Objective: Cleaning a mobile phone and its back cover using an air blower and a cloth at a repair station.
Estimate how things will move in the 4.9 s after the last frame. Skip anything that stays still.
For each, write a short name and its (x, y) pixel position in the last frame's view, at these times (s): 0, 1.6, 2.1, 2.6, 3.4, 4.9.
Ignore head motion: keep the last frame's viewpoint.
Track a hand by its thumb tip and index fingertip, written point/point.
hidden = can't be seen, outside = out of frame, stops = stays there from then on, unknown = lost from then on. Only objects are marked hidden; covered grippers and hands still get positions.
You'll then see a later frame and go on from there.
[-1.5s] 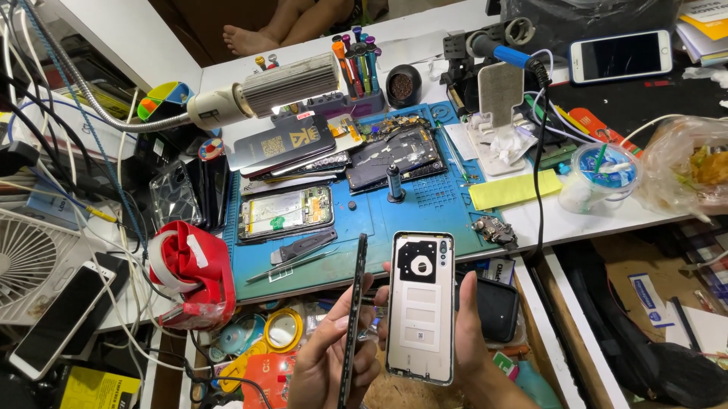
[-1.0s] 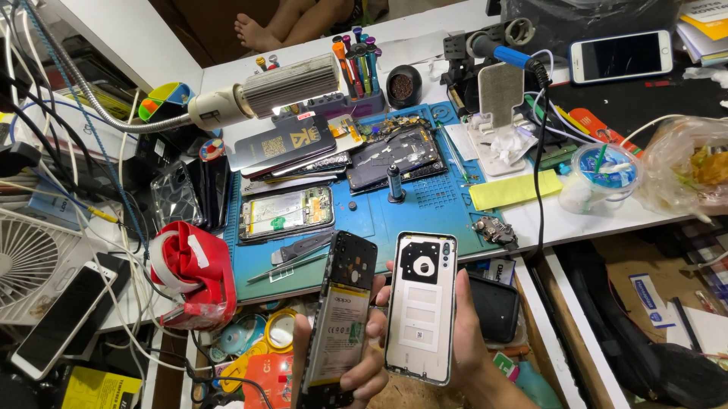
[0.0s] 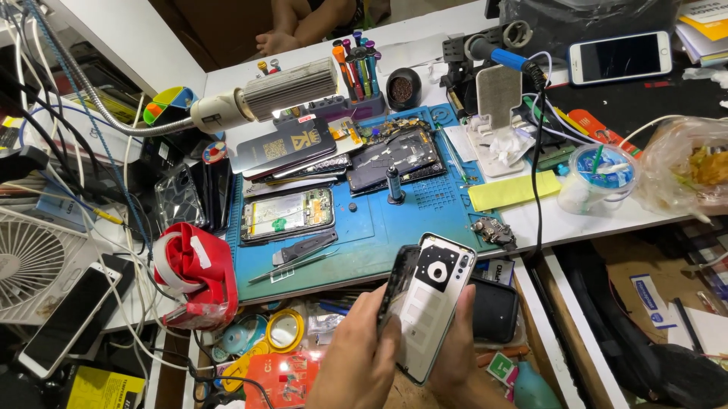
black phone body with exposed battery: (395, 293) (416, 288) (421, 290) (404, 288) (388, 292) (384, 254)
phone back cover: (432, 307) hidden (442, 290) (423, 282) (404, 286) (462, 261)
left hand: (393, 319)/(407, 293) (424, 317)/(398, 268) (440, 312)/(392, 260) (422, 301)/(386, 260) (401, 297)/(380, 260) (382, 248)/(358, 233)

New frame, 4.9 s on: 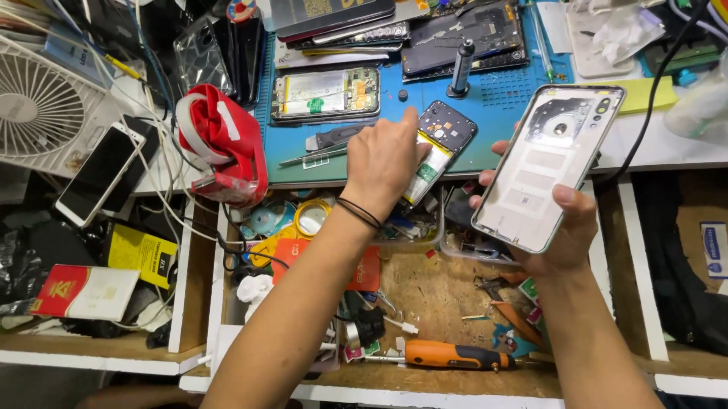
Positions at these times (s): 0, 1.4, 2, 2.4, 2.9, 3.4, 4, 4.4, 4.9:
phone back cover: (546, 168) (562, 167) (596, 168) outside outside (428, 242) (417, 262) stops
teal rubber air blower: (562, 315) (562, 315) (562, 315) (562, 315) (578, 365) (248, 317) (348, 166) (348, 156) (351, 147)
white cleaning cloth: (229, 344) (290, 355) (141, 277) (213, 300) (300, 327) hidden hidden hidden hidden
left hand: (429, 150)/(405, 128) (286, 389)/(296, 381) (123, 318)/(119, 300) unknown
right hand: (557, 193)/(519, 130) (601, 182)/(541, 122) (620, 167)/(585, 127) outside outside (459, 239)/(384, 233) (435, 248)/(374, 265) (437, 249)/(371, 263) (442, 246)/(369, 263)

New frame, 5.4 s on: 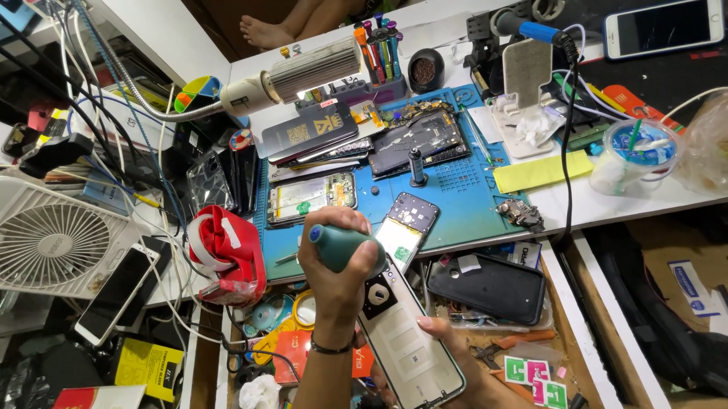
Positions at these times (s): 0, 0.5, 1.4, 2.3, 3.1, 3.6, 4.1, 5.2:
phone back cover: (406, 334) (408, 333) (410, 333) (411, 325) (515, 246) (512, 247) (515, 246) (508, 249)
teal rubber air blower: (346, 249) (358, 249) (354, 248) (342, 228) (377, 159) stops
left hand: (371, 240)/(351, 227) (385, 246)/(367, 234) (379, 239)/(361, 235) (367, 216)/(350, 219) (399, 149)/(385, 153) (396, 152)/(380, 157) (397, 159)/(381, 155) (399, 150)/(383, 154)
right hand: (419, 314)/(363, 339) (421, 312)/(364, 332) (421, 310)/(365, 329) (427, 306)/(367, 324) (545, 239)/(493, 211) (543, 240)/(491, 211) (543, 238)/(491, 211) (537, 240)/(482, 214)

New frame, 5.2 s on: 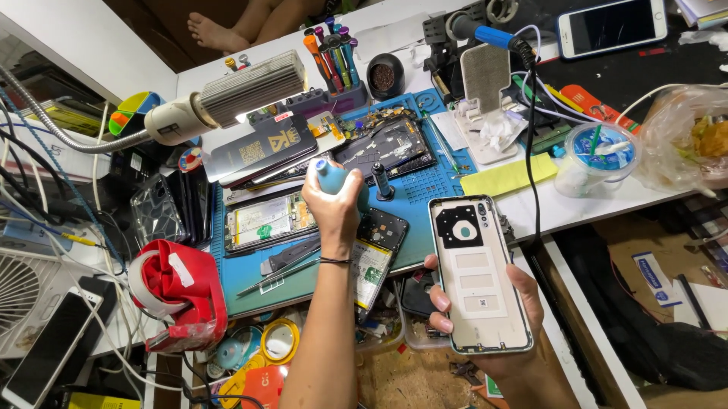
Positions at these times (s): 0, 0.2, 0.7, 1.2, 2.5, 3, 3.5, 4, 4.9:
black phone body with exposed battery: (374, 257) (374, 257) (374, 257) (374, 257) (368, 285) (350, 312) (376, 312) (386, 312) (405, 310)
phone back cover: (479, 275) (480, 276) (488, 277) (459, 294) (454, 292) (424, 313) (417, 317) (426, 315) (433, 307)
teal rubber air blower: (336, 180) (339, 178) (422, 405) outside stops
left hand: (360, 170)/(343, 175) (360, 170)/(345, 171) (441, 400)/(416, 393) (367, 300)/(329, 263) (373, 291)/(362, 275) (343, 325)/(346, 289) (373, 333)/(365, 290) (385, 335)/(368, 290) (409, 346)/(394, 297)
right hand: (508, 266)/(451, 237) (510, 267)/(452, 238) (528, 271)/(455, 242) (507, 280)/(420, 267) (471, 319)/(423, 266) (421, 354)/(401, 267) (407, 355)/(392, 286) (439, 317)/(388, 295) (419, 360)/(379, 300)

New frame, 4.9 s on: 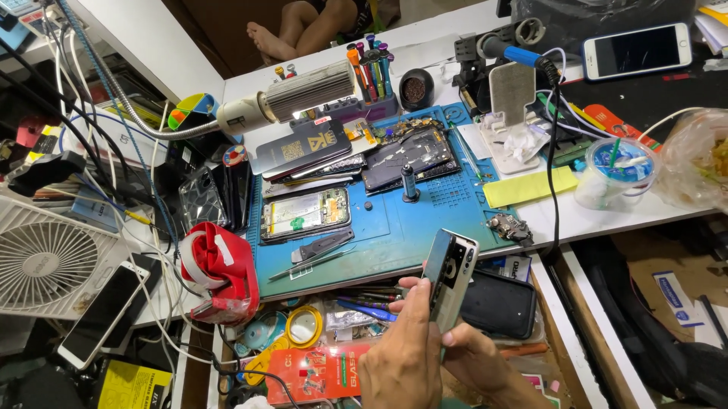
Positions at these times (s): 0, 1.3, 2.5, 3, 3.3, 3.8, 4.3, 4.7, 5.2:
black phone body with exposed battery: (433, 286) (440, 295) (430, 306) (434, 332) (414, 322) (394, 363) (411, 380) (430, 301) (465, 301)
phone back cover: (457, 290) (467, 293) (461, 301) (448, 317) (425, 299) (398, 346) (408, 357) (407, 277) (455, 288)
left hand: (435, 322)/(423, 277) (457, 345)/(440, 289) (447, 363)/(423, 294) (462, 360)/(398, 261) (440, 339)/(383, 257) (387, 344)/(395, 332) (387, 357)/(398, 350) (388, 313)/(390, 296) (411, 322)/(420, 304)
right hand: (443, 336)/(406, 284) (439, 330)/(406, 289) (430, 342)/(391, 283) unknown

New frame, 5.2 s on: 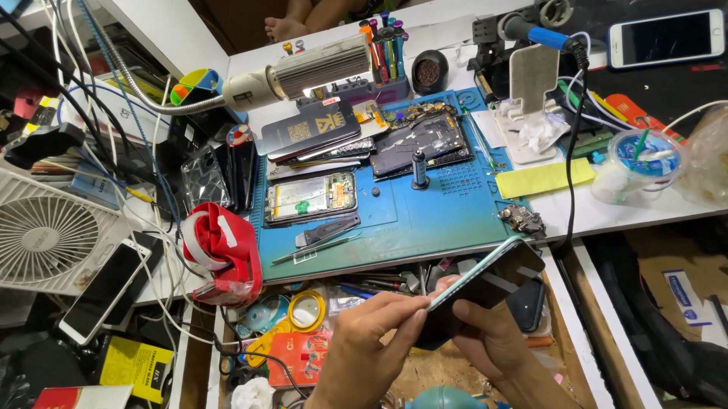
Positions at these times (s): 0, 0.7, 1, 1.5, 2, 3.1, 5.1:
black phone body with exposed battery: (478, 293) (469, 302) (463, 301) (464, 299) (463, 295) (486, 292) (456, 313)
phone back cover: (468, 279) (458, 286) (452, 284) (446, 281) (443, 275) (481, 283) (470, 277)
left hand: (424, 313)/(433, 294) (423, 314)/(420, 327) (414, 316)/(419, 321) (414, 312)/(406, 322) (417, 305)/(405, 320) (438, 320)/(439, 300) (458, 285)/(463, 265)
right hand: (455, 304)/(445, 286) (441, 320)/(440, 301) (438, 319)/(442, 300) (435, 313)/(443, 291) (434, 307)/(442, 286) (479, 302)/(473, 284) (402, 408)/(405, 370)

